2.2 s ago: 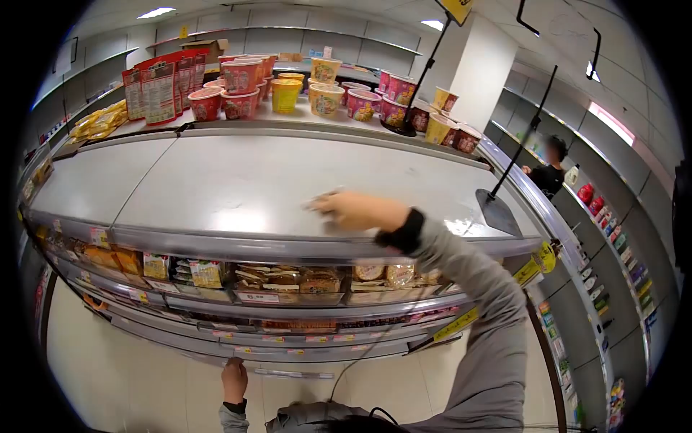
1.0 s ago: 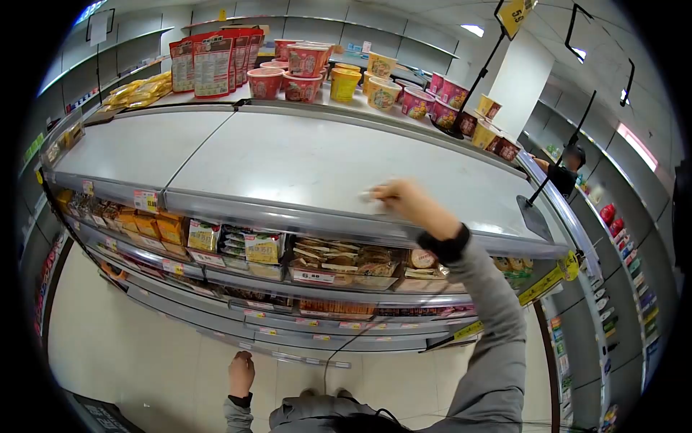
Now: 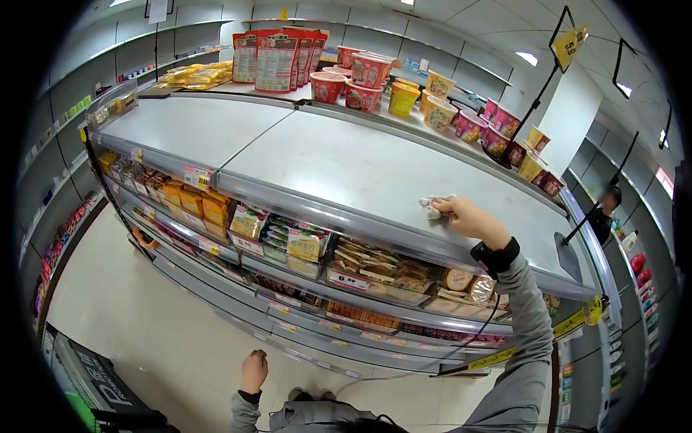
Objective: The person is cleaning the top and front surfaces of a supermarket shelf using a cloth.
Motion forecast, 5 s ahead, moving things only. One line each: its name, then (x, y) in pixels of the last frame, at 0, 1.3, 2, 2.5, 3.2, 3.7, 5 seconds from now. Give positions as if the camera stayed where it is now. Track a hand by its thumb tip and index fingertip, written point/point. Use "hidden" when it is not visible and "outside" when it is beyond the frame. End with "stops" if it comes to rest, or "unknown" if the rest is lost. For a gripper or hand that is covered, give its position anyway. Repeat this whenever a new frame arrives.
crumpled white cleaning cloth: (435, 209) (358, 174) (399, 182) (383, 166) (348, 172) (359, 179) (310, 163)
left hand: (262, 355)/(264, 354) (218, 305)/(221, 305) (221, 301)/(224, 300) (218, 297)/(221, 296) (222, 289)/(225, 289) (220, 292)/(223, 290) (217, 291)/(220, 290)
right hand: (442, 216)/(430, 213) (358, 184)/(351, 178) (397, 189)/(401, 189) (385, 171)/(387, 170) (351, 185)/(345, 171) (368, 177)/(351, 169) (316, 166)/(308, 161)

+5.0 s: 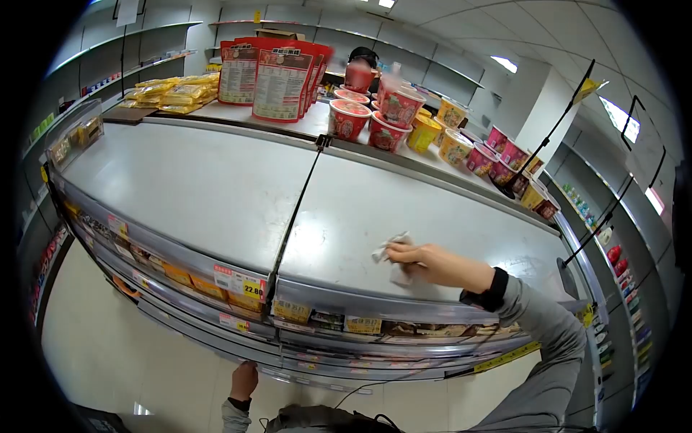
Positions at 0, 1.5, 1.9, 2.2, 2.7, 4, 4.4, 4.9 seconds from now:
crumpled white cleaning cloth: (395, 254) (366, 224) (352, 258) (312, 248) (319, 256) (397, 274) (428, 282) (426, 283)
left hand: (253, 366)/(256, 364) (245, 365)/(246, 362) (246, 365)/(248, 362) (248, 366)/(249, 364) (244, 373)/(246, 370) (254, 373)/(256, 370) (259, 375)/(261, 373) (265, 375)/(267, 374)
right hand: (405, 260)/(390, 251) (374, 227)/(357, 220) (358, 271)/(338, 256) (324, 255)/(299, 249) (334, 271)/(309, 258) (408, 288)/(388, 278) (444, 293)/(420, 287) (439, 293)/(419, 283)

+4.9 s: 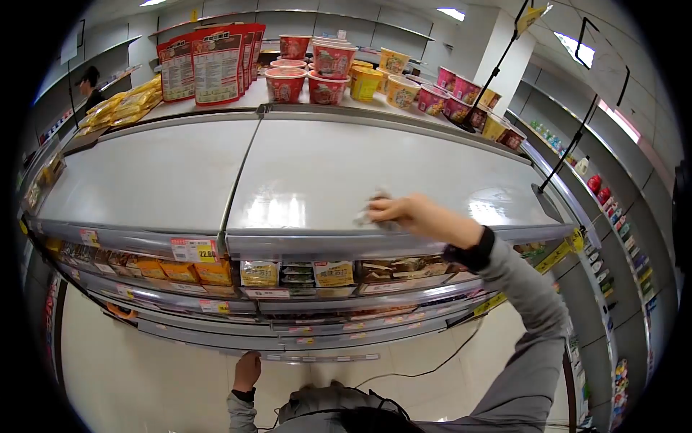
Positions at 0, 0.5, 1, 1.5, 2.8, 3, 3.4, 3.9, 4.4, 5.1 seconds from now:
crumpled white cleaning cloth: (374, 212) (374, 209) (379, 175) (428, 184) (279, 191) (260, 192) (282, 186) (310, 174) (300, 175) (343, 182)
left hand: (257, 355)/(258, 354) (260, 355)/(262, 353) (260, 358)/(262, 357) (259, 360)/(260, 358) (204, 378)/(206, 374) (198, 383)/(199, 379) (191, 389)/(192, 387) (200, 383)/(202, 382) (204, 380)/(206, 377) (207, 375)/(209, 373)
right hand: (392, 222)/(367, 214) (399, 223)/(371, 214) (385, 180)/(382, 178) (432, 186)/(428, 181) (289, 192)/(289, 193) (269, 185)/(268, 184) (297, 168)/(292, 169) (318, 178)/(320, 140) (311, 179)/(314, 176) (352, 185)/(339, 179)

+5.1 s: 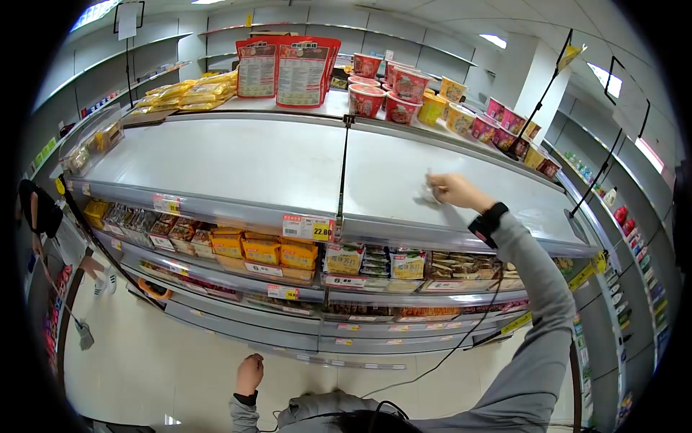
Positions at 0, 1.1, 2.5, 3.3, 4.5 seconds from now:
crumpled white cleaning cloth: (430, 189) (418, 178) (347, 195) (513, 220) (488, 206)
left hand: (259, 358)/(261, 357) (254, 370)/(255, 368) (253, 353)/(255, 353) (310, 343)/(310, 344) (373, 339)/(372, 337)
right hand: (438, 192)/(427, 187) (425, 180)/(417, 173) (360, 200)/(352, 195) (517, 223)/(513, 217) (496, 213)/(492, 208)

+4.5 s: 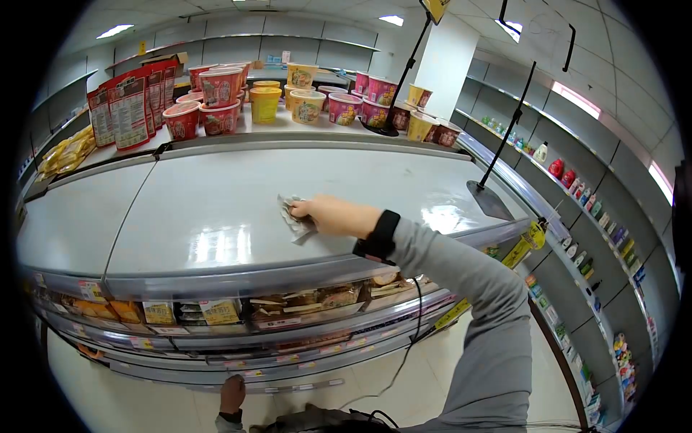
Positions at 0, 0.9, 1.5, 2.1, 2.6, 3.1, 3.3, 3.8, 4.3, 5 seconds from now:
crumpled white cleaning cloth: (294, 216) (407, 197) (342, 216) (152, 241) (292, 219) (161, 249) (244, 234) (305, 222) (155, 230) (96, 249)
left hand: (242, 380)/(242, 378) (246, 377)/(246, 377) (230, 393)/(231, 390) (186, 405)/(187, 404) (162, 414)/(163, 414) (177, 416)/(178, 413) (186, 411)/(186, 409) outside outside (101, 417)/(103, 416)
right hand: (310, 223)/(301, 218) (407, 203)/(407, 200) (346, 225)/(345, 220) (149, 267)/(159, 239) (282, 223)/(293, 216) (171, 255)/(164, 247) (247, 243)/(241, 239) (311, 220)/(304, 216) (157, 227)/(155, 220) (98, 250)/(94, 243)

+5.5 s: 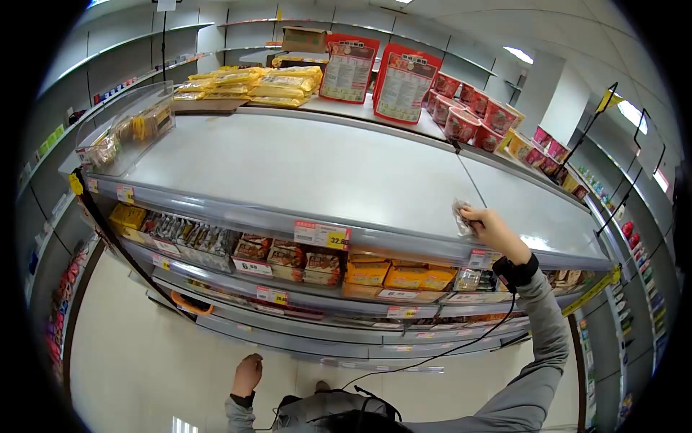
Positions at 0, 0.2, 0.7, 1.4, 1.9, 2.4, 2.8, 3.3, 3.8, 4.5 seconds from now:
crumpled white cleaning cloth: (462, 218) (429, 212) (306, 183) (165, 166) (209, 168) (173, 169) (268, 170) (209, 165) (215, 167) (228, 173)
left hand: (260, 357)/(262, 354) (252, 338)/(255, 333) (156, 251)/(146, 222) (141, 284)/(141, 279) (128, 290)/(129, 290) (135, 298)/(135, 301) (131, 304)/(131, 307) (161, 300)/(160, 293) (182, 276)/(178, 267) (190, 275)/(190, 268)
right hand: (472, 218)/(463, 209) (437, 212)/(428, 204) (316, 182)/(305, 172) (171, 168)/(168, 170) (214, 164)/(210, 166) (180, 167)/(171, 166) (274, 169)/(270, 166) (214, 164)/(205, 164) (217, 166)/(224, 165) (229, 162)/(236, 146)

